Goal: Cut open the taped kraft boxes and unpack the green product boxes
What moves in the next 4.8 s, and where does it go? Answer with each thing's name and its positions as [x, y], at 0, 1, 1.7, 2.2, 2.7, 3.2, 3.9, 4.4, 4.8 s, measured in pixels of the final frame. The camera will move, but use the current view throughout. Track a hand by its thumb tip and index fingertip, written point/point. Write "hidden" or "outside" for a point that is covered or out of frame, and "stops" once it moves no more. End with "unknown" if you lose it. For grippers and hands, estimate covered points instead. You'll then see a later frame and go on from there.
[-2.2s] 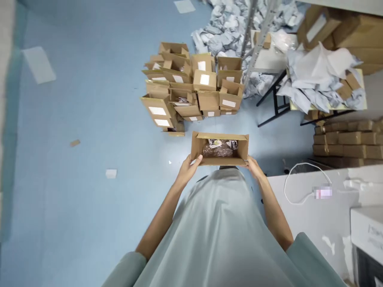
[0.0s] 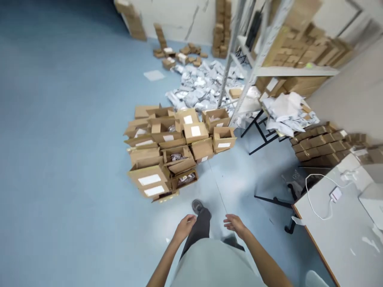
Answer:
left hand: [197, 215]/[195, 220] outside outside outside outside outside outside outside outside
right hand: [224, 214]/[226, 217] outside outside outside outside outside unknown

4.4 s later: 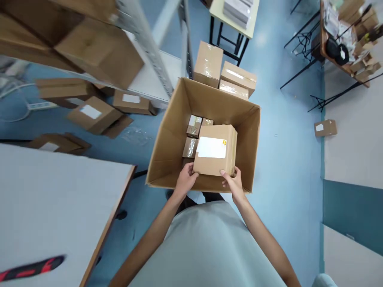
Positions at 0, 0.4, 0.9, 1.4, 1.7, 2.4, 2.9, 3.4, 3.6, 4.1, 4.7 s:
large taped kraft box: [214, 150] [118, 166] outside outside outside stops
medium taped kraft box: [207, 123] [207, 123] [207, 123] [207, 123] [207, 123] [207, 123] [202, 126] [203, 136] [201, 151] [191, 157] hidden
small taped kraft box: [223, 133] [223, 133] [223, 133] [223, 133] [223, 133] [223, 133] [223, 130] [222, 139] [215, 153] [223, 163] outside
left hand: [196, 173]/[196, 164] [65, 249]/[53, 237] outside outside [125, 183]/[112, 172] [204, 141]/[199, 133] [208, 132]/[198, 127] [206, 147]/[197, 137] [204, 159]/[191, 151] [194, 171]/[169, 154] outside

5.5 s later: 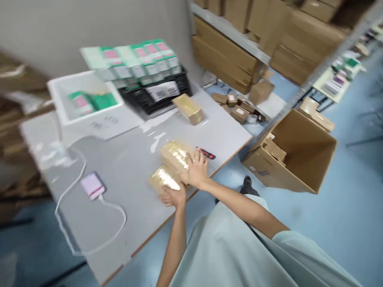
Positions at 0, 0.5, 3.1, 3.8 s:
small taped kraft box: [189, 165] [223, 170] stops
taped kraft box with handwriting: [271, 136] [271, 136] [292, 154] [221, 151]
left hand: [179, 182]/[161, 187] [248, 182]/[244, 177] [289, 146]/[290, 148] [173, 189]/[169, 185]
right hand: [177, 173]/[186, 153] [247, 156]/[251, 148] [296, 159]/[304, 156] [228, 164]/[235, 147]

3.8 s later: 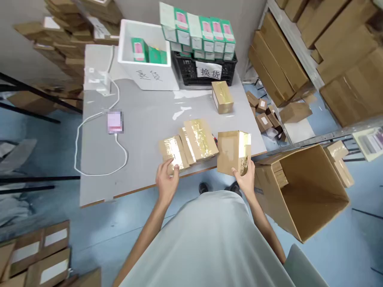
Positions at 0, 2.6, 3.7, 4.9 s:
large taped kraft box: [195, 134] [158, 105] [152, 97] hidden
medium taped kraft box: [174, 153] [132, 105] [126, 99] hidden
small taped kraft box: [205, 147] [177, 98] [181, 99] [177, 94]
taped kraft box with handwriting: [233, 152] [195, 102] [195, 95] [197, 97]
left hand: [177, 164]/[174, 158] [151, 119]/[131, 107] [155, 116]/[153, 104] unknown
right hand: [235, 169]/[249, 156] [165, 118]/[175, 110] [185, 113]/[184, 104] [184, 105]/[185, 98]

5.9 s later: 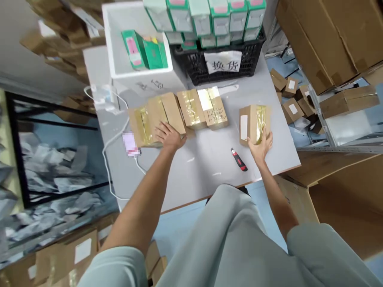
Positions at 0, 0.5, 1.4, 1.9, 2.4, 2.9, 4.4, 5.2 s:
narrow taped kraft box: [255, 124] [201, 184] [204, 180] [196, 180] [194, 179] [192, 183] [195, 181] [189, 190]
left hand: [187, 136]/[165, 124] [194, 150]/[178, 135] [195, 194]/[191, 181] [186, 190]/[186, 183] [185, 200]/[186, 193] [174, 192]/[176, 188] [178, 199]/[181, 191] [172, 195]/[174, 191]
right hand: [247, 139]/[262, 127] [215, 196]/[205, 181] [214, 188]/[219, 176] [210, 180]/[211, 174] [207, 193]/[213, 179] [209, 180]/[212, 172] [215, 187]/[216, 180] [205, 184]/[209, 181]

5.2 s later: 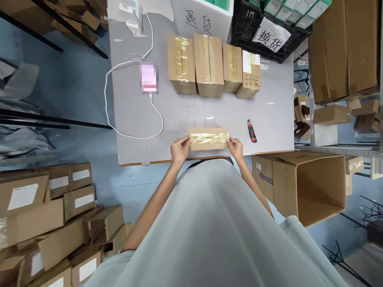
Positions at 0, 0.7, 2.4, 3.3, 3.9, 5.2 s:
left hand: [192, 139]/[191, 137] [196, 135]/[198, 141] [197, 141]/[195, 138] [196, 136]/[198, 139] [197, 141]/[197, 137] [194, 143]/[194, 136]

